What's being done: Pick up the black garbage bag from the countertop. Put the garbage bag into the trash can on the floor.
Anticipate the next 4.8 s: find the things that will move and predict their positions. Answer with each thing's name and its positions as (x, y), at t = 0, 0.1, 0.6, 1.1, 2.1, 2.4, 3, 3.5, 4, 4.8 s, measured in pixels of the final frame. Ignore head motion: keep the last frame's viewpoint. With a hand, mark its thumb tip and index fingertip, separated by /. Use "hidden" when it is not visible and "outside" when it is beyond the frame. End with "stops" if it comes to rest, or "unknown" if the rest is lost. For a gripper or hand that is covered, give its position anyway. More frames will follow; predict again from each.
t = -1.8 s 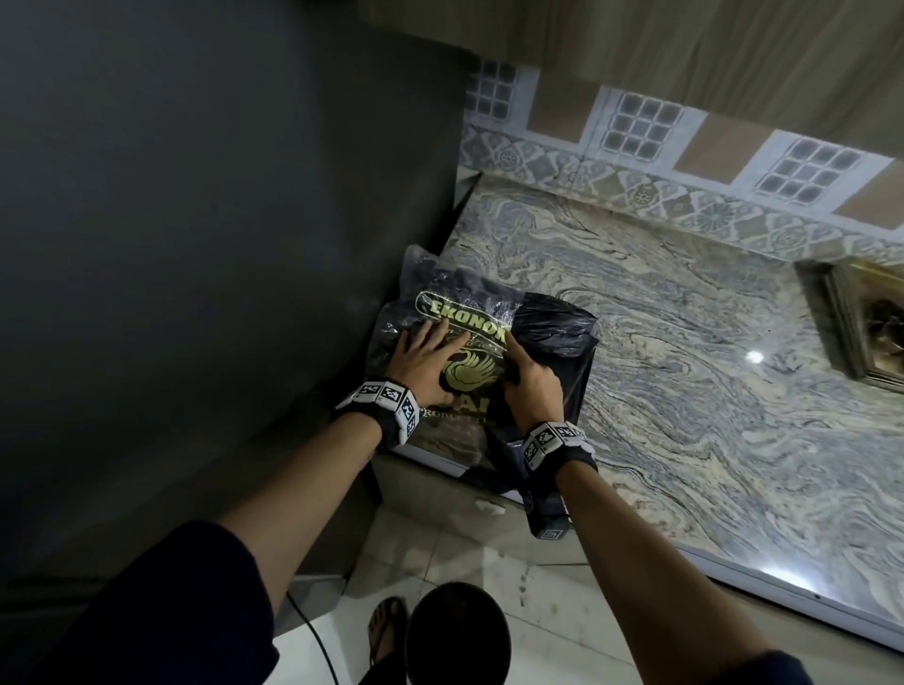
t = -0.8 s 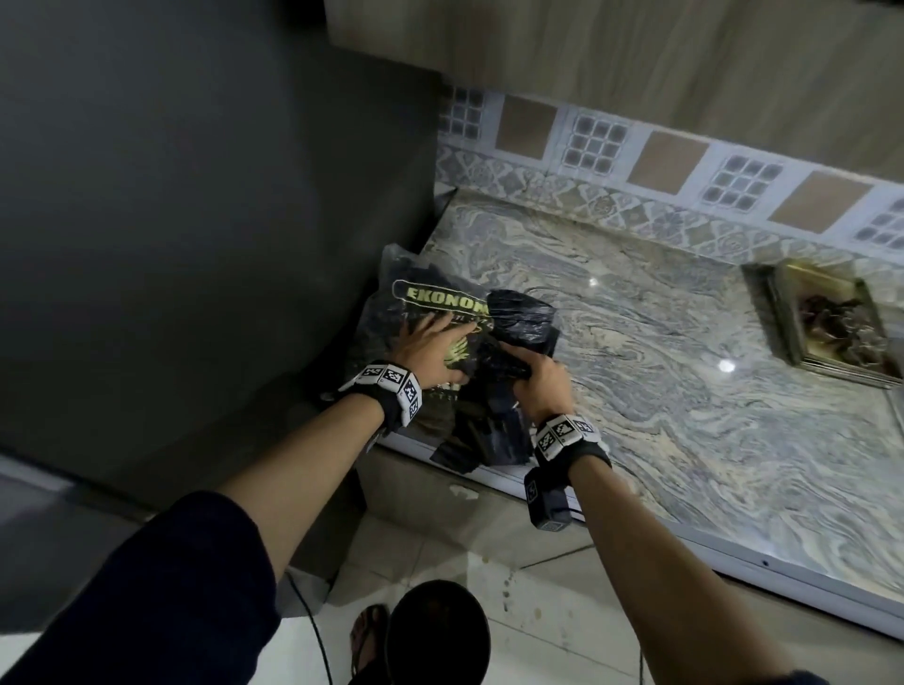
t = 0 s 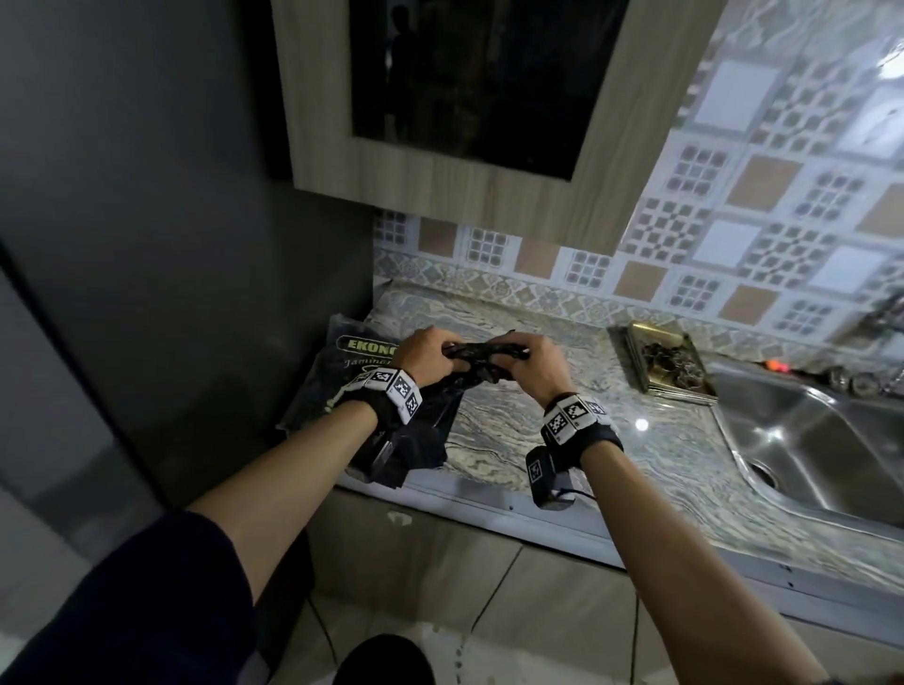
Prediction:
black garbage bag: (449, 388) (439, 392) (354, 471) (287, 616) (496, 661) (451, 658) outside outside outside outside
left hand: (471, 365)/(469, 350) (467, 361)/(459, 346) (322, 410)/(331, 391) (371, 491)/(376, 448) (500, 606)/(468, 478) (423, 581)/(414, 503) outside/(365, 659) outside outside/(361, 664) (362, 667)/(364, 663)
right hand: (495, 356)/(488, 346) (488, 354)/(477, 341) (361, 417)/(364, 372) (420, 446)/(426, 417) (526, 505)/(532, 445) (437, 607)/(457, 517) outside/(386, 635) outside outside/(399, 682) (422, 678)/(408, 671)

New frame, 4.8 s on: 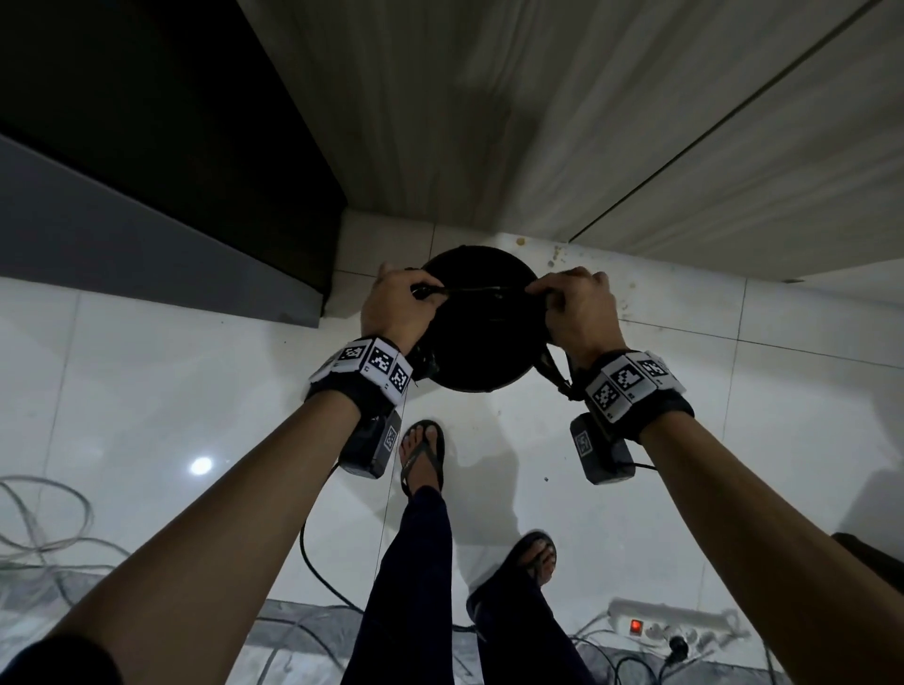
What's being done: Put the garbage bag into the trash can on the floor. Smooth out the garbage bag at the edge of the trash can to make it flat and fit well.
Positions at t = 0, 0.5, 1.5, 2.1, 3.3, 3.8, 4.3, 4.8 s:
black garbage bag: (482, 318) (466, 306) (473, 292) (470, 296) (471, 342) (470, 345) (472, 322) (467, 318)
left hand: (446, 292)/(448, 286) (439, 264)/(445, 256) (441, 290)/(425, 275) (438, 275)/(443, 245) (448, 396)/(418, 383) (444, 311)/(440, 274) (440, 266)/(450, 245) (404, 290)/(405, 273)
right hand: (552, 301)/(525, 293) (500, 282)/(491, 275) (499, 282)/(516, 261) (488, 263)/(491, 241) (515, 373)/(543, 349) (491, 299)/(496, 266) (500, 255)/(497, 242) (516, 277)/(517, 256)

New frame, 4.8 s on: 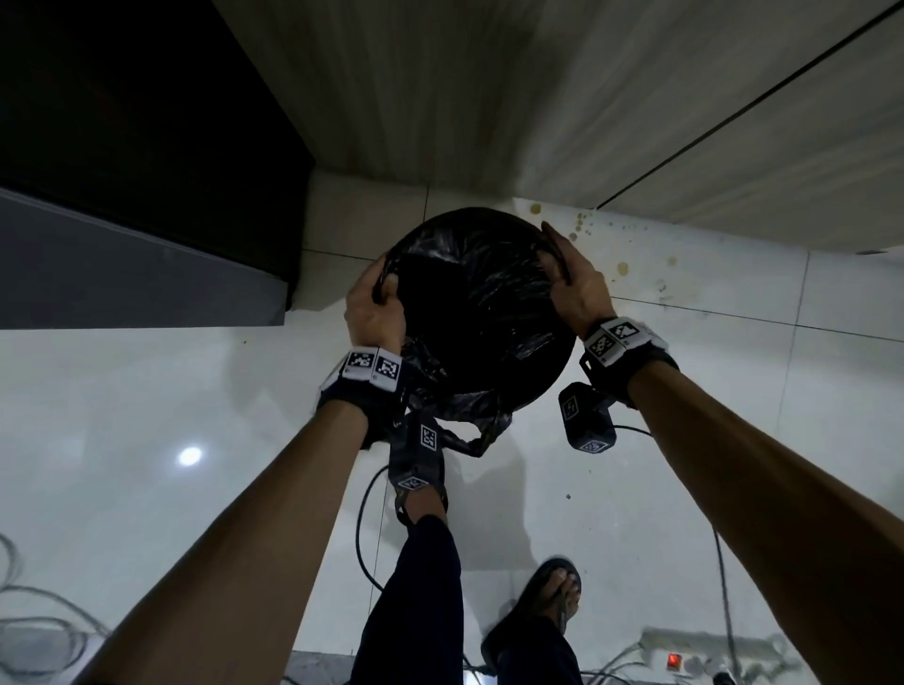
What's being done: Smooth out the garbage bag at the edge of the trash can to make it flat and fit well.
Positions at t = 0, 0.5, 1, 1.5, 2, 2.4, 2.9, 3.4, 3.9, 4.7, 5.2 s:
black garbage bag: (477, 314) (479, 329) (477, 321) (474, 328) (486, 330) (478, 322) (482, 345) (490, 360) (489, 370) (478, 351) (477, 349)
left hand: (389, 278)/(390, 254) (416, 283)/(406, 230) (459, 206)/(474, 200) (390, 273)/(397, 259) (424, 273)/(422, 220) (435, 235)/(454, 210) (472, 262)/(466, 250) (475, 282)/(486, 224) (462, 291)/(484, 272) (404, 307)/(391, 293) (441, 360)/(384, 376)
right hand: (545, 256)/(545, 227) (541, 287)/(557, 240) (532, 238)/(517, 210) (524, 266)/(522, 222) (547, 252)/(548, 245) (526, 228)/(532, 195) (513, 267)/(514, 259) (534, 292)/(549, 241) (535, 296)/(524, 261) (558, 326)/(567, 291) (549, 318)/(580, 307)

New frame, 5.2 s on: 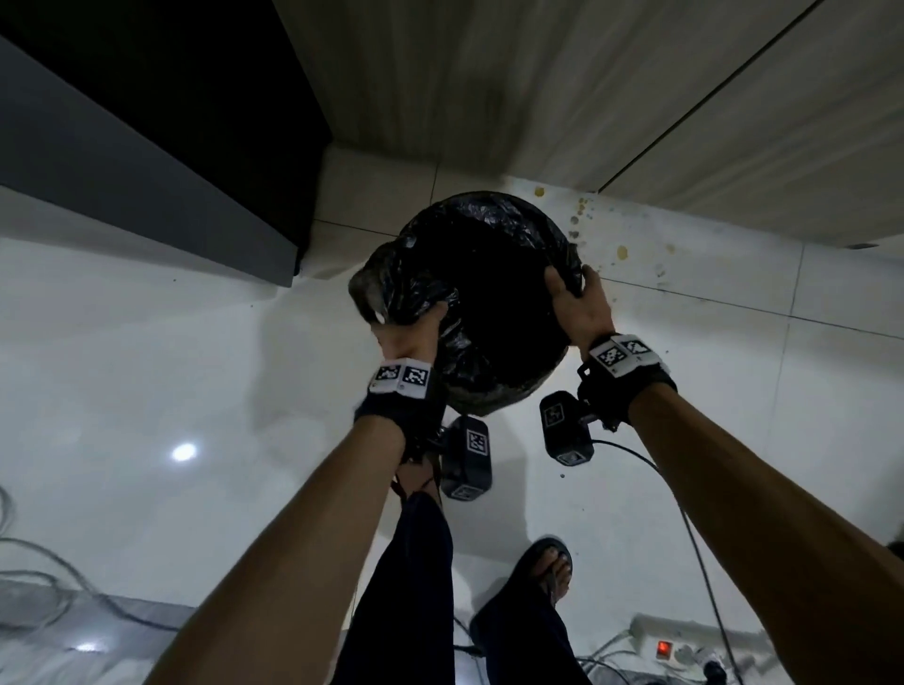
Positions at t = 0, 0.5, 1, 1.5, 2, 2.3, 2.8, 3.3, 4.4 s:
black garbage bag: (477, 299) (475, 241) (482, 243) (483, 250) (486, 295) (490, 320) (488, 328) (489, 340) (350, 144)
round black trash can: (484, 299) (484, 299) (484, 299) (484, 299) (484, 299) (484, 299) (489, 334) (493, 356) (328, 124)
left hand: (443, 305)/(386, 326) (371, 203)/(380, 227) (382, 169)/(383, 194) (431, 163)/(432, 191) (473, 229)/(475, 198) (464, 247)/(469, 226) (414, 319)/(411, 250) (430, 382)/(382, 311) (287, 198)/(237, 140)
right hand: (548, 269)/(578, 266) (560, 186)/(549, 199) (573, 164)/(564, 184) (541, 170)/(537, 198) (518, 236)/(521, 208) (529, 265)/(535, 242) (546, 274)/(521, 229) (551, 370)/(586, 296) (433, 169)/(441, 106)

